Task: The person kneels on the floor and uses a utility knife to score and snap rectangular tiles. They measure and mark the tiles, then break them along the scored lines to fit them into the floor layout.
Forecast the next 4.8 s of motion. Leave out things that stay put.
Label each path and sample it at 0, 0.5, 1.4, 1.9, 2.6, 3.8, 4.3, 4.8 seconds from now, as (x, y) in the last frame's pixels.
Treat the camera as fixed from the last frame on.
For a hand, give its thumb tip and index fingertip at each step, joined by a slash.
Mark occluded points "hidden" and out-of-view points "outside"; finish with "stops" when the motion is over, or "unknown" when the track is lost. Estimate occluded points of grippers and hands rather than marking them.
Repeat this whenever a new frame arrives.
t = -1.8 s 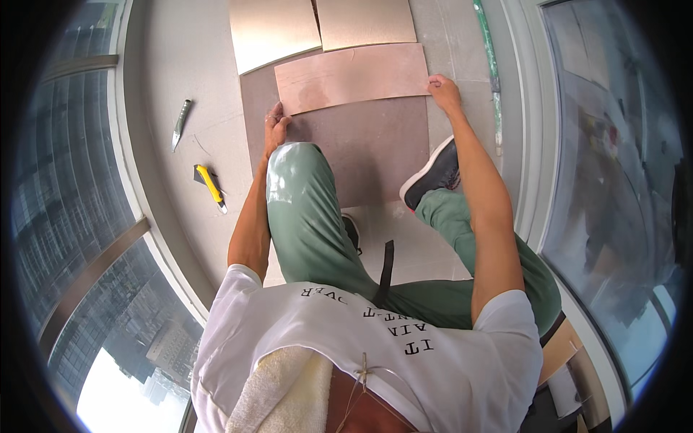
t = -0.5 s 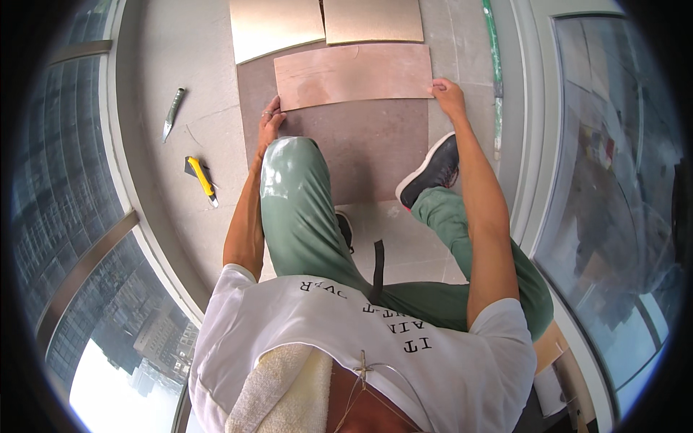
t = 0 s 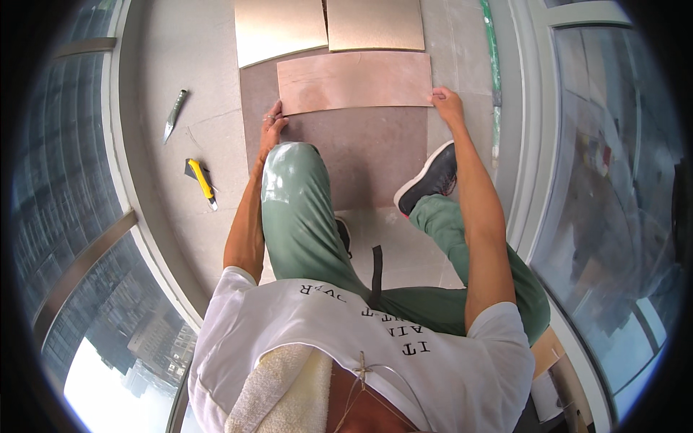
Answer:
pinkish rectangular tile strip: (355, 80) (365, 78) (356, 80) (338, 79) stops
silver knife: (174, 115) (174, 115) (172, 111) (184, 103) (402, 32) (469, 48) (523, 83) (511, 12)
left hand: (284, 120)/(280, 103) (276, 113)/(274, 95) (181, 122)/(166, 109) (189, 106)/(188, 93) (345, 54)/(381, 51) (317, 413)/(329, 394) (140, 298)/(170, 283) (119, 140)/(123, 135)
right hand: (430, 97)/(432, 91) (441, 100)/(443, 94) (435, 101)/(436, 93) (432, 67)/(435, 60) (382, 15)/(380, 26) (437, 77)/(438, 85) (487, 104)/(490, 113) (478, 71)/(481, 86)

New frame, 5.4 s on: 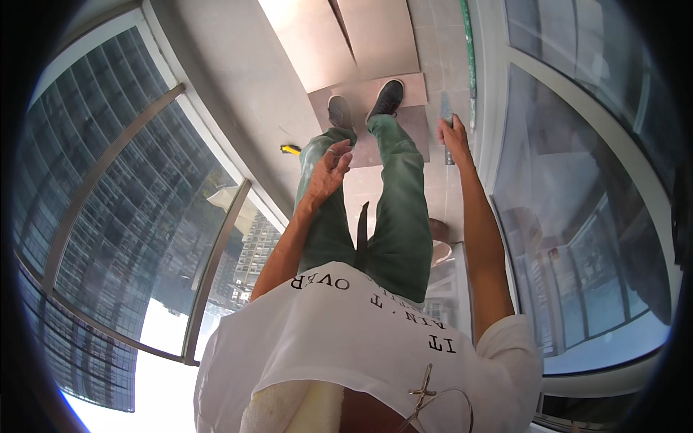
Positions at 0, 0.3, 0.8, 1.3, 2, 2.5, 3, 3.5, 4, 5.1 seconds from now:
pinkish rectangular tile strip: (370, 95) (370, 95) (370, 95) (370, 95) (370, 95) (370, 95) (370, 95) (390, 92) (390, 92) (387, 97)
silver knife: (448, 127) (453, 125) (382, 175) (316, 170) (366, 136) (392, 100) (419, 87) (410, 106) stops
left hand: (349, 155)/(347, 144) (328, 158)/(328, 146) (241, 112)/(244, 105) (239, 81)/(244, 75) (408, 72)/(422, 65) (418, 69)/(429, 65) (407, 50)/(417, 48) (417, 65)/(422, 59) (416, 65)/(421, 60) (378, 90)/(409, 93)
right hand: (439, 121)/(441, 124) (443, 119)/(444, 121) (377, 167)/(378, 170) (313, 165)/(318, 165) (363, 132)/(365, 135) (394, 97)/(402, 100) (419, 85)/(424, 87) (407, 101)/(411, 102) stops

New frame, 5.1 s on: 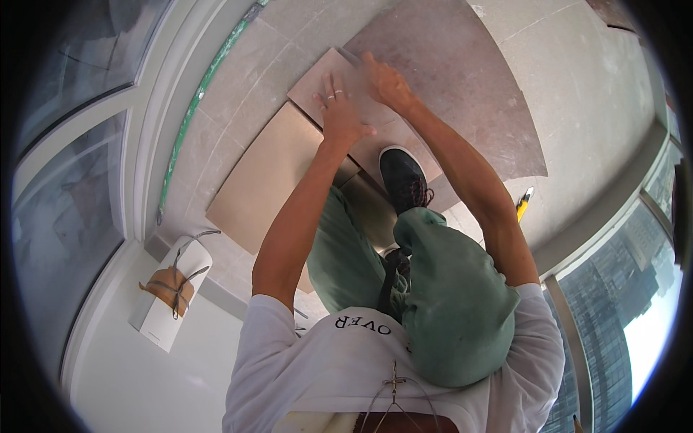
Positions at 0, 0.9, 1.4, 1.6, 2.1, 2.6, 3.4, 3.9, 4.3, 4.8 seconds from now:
silver knife: (360, 65) (385, 100) (434, 151) (407, 105) (361, 62) (355, 61) (363, 68) (441, 161) (375, 72) (353, 61)
right hand: (360, 72)/(368, 66) (391, 114)/(394, 105) (435, 158)/(439, 148) (407, 111)/(412, 101) (359, 70)/(365, 66) (357, 75)/(363, 69) (368, 79)/(371, 75) (446, 171)/(447, 159) (379, 80)/(386, 76) (354, 72)/(360, 67)

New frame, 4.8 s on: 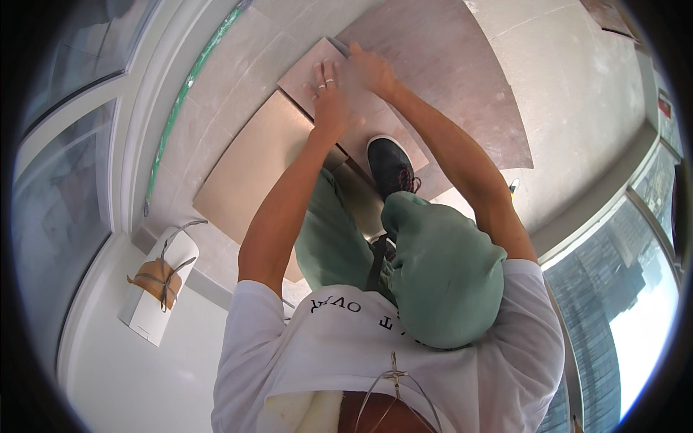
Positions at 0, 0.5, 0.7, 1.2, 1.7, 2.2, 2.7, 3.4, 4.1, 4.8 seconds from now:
large brown tile sheet: (433, 81) (433, 81) (433, 81) (433, 81) (433, 81) (433, 81) (433, 80) (420, 110) (438, 87) (438, 87)
silver knife: (346, 51) (404, 117) (427, 152) (371, 66) (348, 50) (409, 132) (477, 40) (404, 75) (360, 55) (348, 53)
right hand: (347, 62)/(353, 56) (404, 122)/(405, 105) (430, 156)/(432, 150) (368, 69)/(373, 63) (353, 63)/(358, 58) (413, 141)/(416, 132) (469, 58)/(484, 47) (423, 73)/(423, 61) (358, 63)/(366, 59) (352, 66)/(359, 62)

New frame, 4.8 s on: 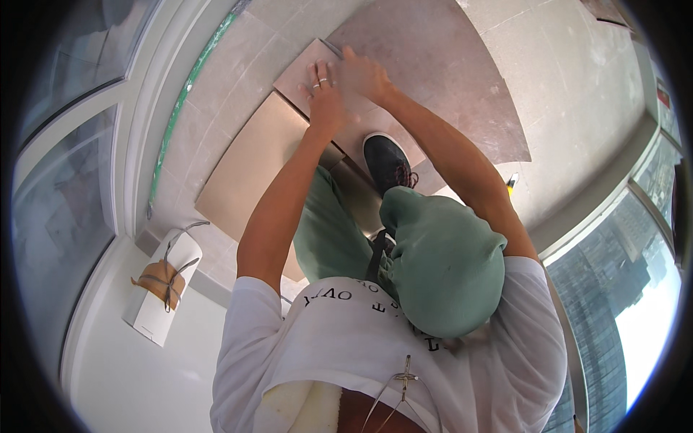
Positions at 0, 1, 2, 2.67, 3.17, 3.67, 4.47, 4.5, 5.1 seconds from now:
pinkish rectangular tile strip: (352, 108) (352, 108) (352, 108) (352, 108) (352, 108) (352, 108) (361, 134) (365, 136) (382, 156)
large brown tile sheet: (430, 80) (430, 80) (430, 80) (430, 80) (430, 80) (430, 80) (405, 82) (408, 82) (414, 84)
silver knife: (339, 53) (374, 85) (377, 88) (428, 156) (442, 170) (457, 185) (418, 185) (421, 186) (427, 202)
left hand: (356, 117)/(331, 66) (357, 115)/(330, 63) (357, 116)/(329, 64) (354, 114)/(328, 62) (351, 103)/(329, 53) (342, 97)/(320, 51) (327, 98)/(284, 68) (330, 101)/(287, 70) (355, 124)/(321, 90)
right hand: (343, 65)/(350, 61) (368, 80)/(376, 75) (378, 95)/(380, 83) (432, 164)/(437, 159) (476, 245)/(482, 244) (444, 187)/(446, 184) (416, 190)/(421, 183) (419, 192)/(423, 185) (428, 209)/(432, 202)

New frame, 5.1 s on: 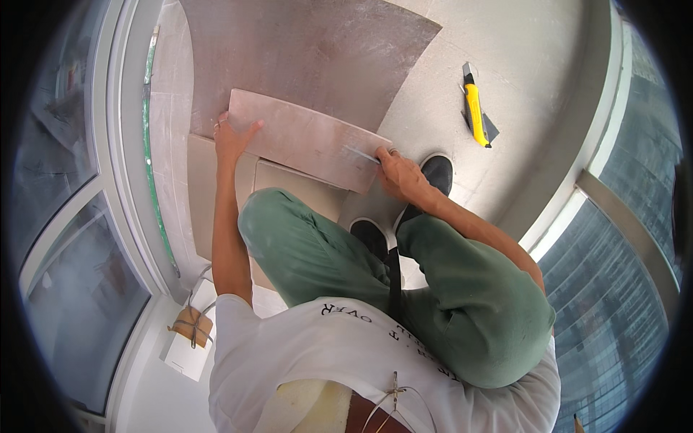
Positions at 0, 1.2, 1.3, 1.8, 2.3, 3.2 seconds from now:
silver knife: (375, 160) (377, 154) (376, 154) (379, 153) (380, 152) (378, 146)

